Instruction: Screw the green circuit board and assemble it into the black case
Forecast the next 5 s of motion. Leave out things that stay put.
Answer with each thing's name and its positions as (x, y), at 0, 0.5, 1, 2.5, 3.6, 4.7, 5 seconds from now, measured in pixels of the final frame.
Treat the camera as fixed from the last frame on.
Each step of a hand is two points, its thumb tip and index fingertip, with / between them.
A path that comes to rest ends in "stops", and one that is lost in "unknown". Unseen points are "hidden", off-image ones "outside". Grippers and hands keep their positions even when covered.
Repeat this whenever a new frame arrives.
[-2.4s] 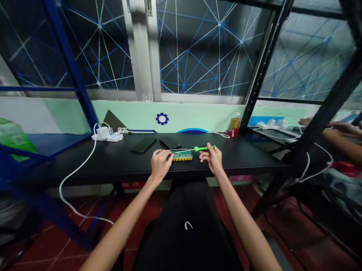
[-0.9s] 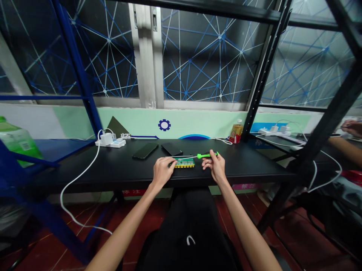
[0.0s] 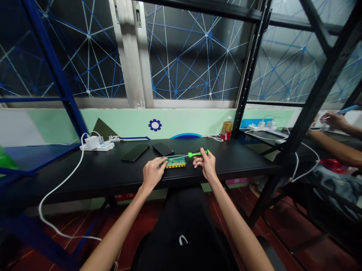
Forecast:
green and black screwdriver: (190, 155) (190, 157) (190, 155) (189, 147) (174, 145) (172, 142) (170, 144)
left hand: (166, 161)/(169, 160) (166, 161)/(167, 162) (166, 161)/(168, 162) (171, 167)/(171, 163) stops
right hand: (201, 148)/(201, 153) (200, 148)/(201, 153) (201, 148)/(201, 153) (195, 136)/(198, 142) (169, 136)/(173, 132) (164, 132)/(170, 130) (165, 133)/(169, 131)

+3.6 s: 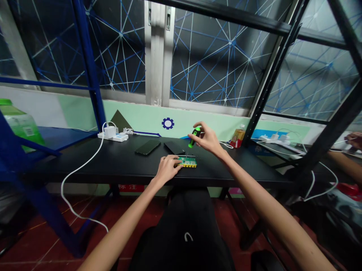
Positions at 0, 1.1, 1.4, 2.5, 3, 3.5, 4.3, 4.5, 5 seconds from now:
right hand: (188, 135)/(192, 131) (183, 130)/(188, 130) (184, 131)/(187, 130) (186, 131)/(191, 131) (185, 132)/(190, 130) (189, 130)/(191, 131) (188, 126)/(193, 129) (192, 131)/(192, 129) (188, 131)/(188, 130)

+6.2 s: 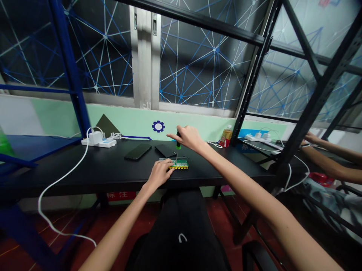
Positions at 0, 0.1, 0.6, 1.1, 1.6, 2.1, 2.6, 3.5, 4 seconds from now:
right hand: (171, 133)/(178, 135) (173, 133)/(178, 135) (176, 135)/(178, 134) (174, 134)/(175, 134) (177, 135)/(179, 134) (175, 137)/(178, 135) (173, 139)/(183, 138) (175, 140)/(180, 133) (178, 141)/(181, 135)

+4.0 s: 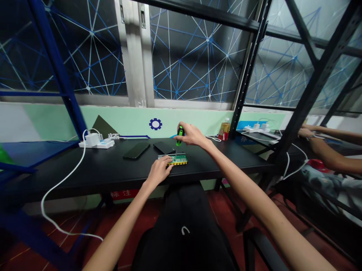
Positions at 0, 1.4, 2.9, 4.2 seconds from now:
green and black screwdriver: (178, 143) (205, 154) (200, 155) (199, 157)
left hand: (172, 164)/(173, 161) (172, 164)/(174, 155) (175, 156)/(176, 156) (173, 159)/(175, 161)
right hand: (174, 138)/(178, 131) (210, 153)/(215, 152) (209, 149)/(212, 152) (207, 152)/(212, 151)

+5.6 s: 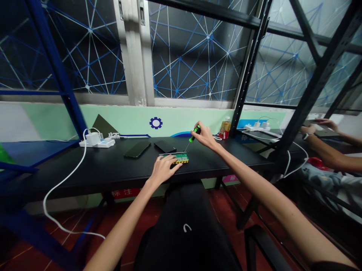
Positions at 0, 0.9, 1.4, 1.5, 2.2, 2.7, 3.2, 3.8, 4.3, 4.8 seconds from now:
green and black screwdriver: (191, 139) (185, 140) (186, 139) (186, 139) (187, 139) (185, 142) (185, 143) (191, 134) (190, 138) (190, 138)
left hand: (181, 164)/(180, 160) (174, 158)/(176, 158) (175, 156)/(176, 156) (175, 156)/(175, 156) (173, 157)/(172, 160) (174, 158)/(171, 162) (175, 158)/(172, 163) (183, 165)/(181, 157) (183, 169)/(182, 161) (184, 169)/(182, 161)
right hand: (192, 132)/(195, 130) (184, 131)/(190, 128) (186, 130)/(193, 128) (187, 129)/(193, 128) (188, 129)/(194, 127) (185, 132)/(192, 130) (184, 134)/(191, 131) (193, 125)/(196, 123) (190, 130)/(193, 128) (189, 132)/(191, 129)

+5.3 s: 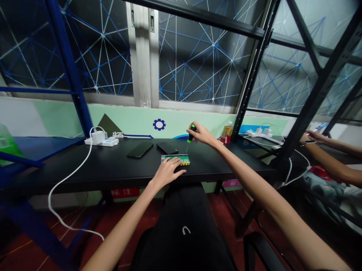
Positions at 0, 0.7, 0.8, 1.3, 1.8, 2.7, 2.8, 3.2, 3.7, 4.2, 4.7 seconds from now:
left hand: (185, 171)/(184, 162) (185, 171)/(183, 162) (185, 171)/(183, 163) (185, 171)/(183, 163) (185, 169)/(184, 162) (175, 159)/(177, 158) (175, 158)/(177, 159) (175, 158)/(175, 158) (174, 158)/(175, 158) (177, 158)/(176, 158) (184, 167)/(182, 162)
right hand: (187, 131)/(190, 130) (181, 130)/(186, 130) (181, 129)/(185, 129) (183, 130)/(182, 130) (184, 129)/(184, 129) (186, 125)/(187, 126) (186, 125)/(187, 126) (187, 124)/(188, 126) (186, 124)/(187, 126) (186, 125)/(187, 127) (196, 125)/(197, 127)

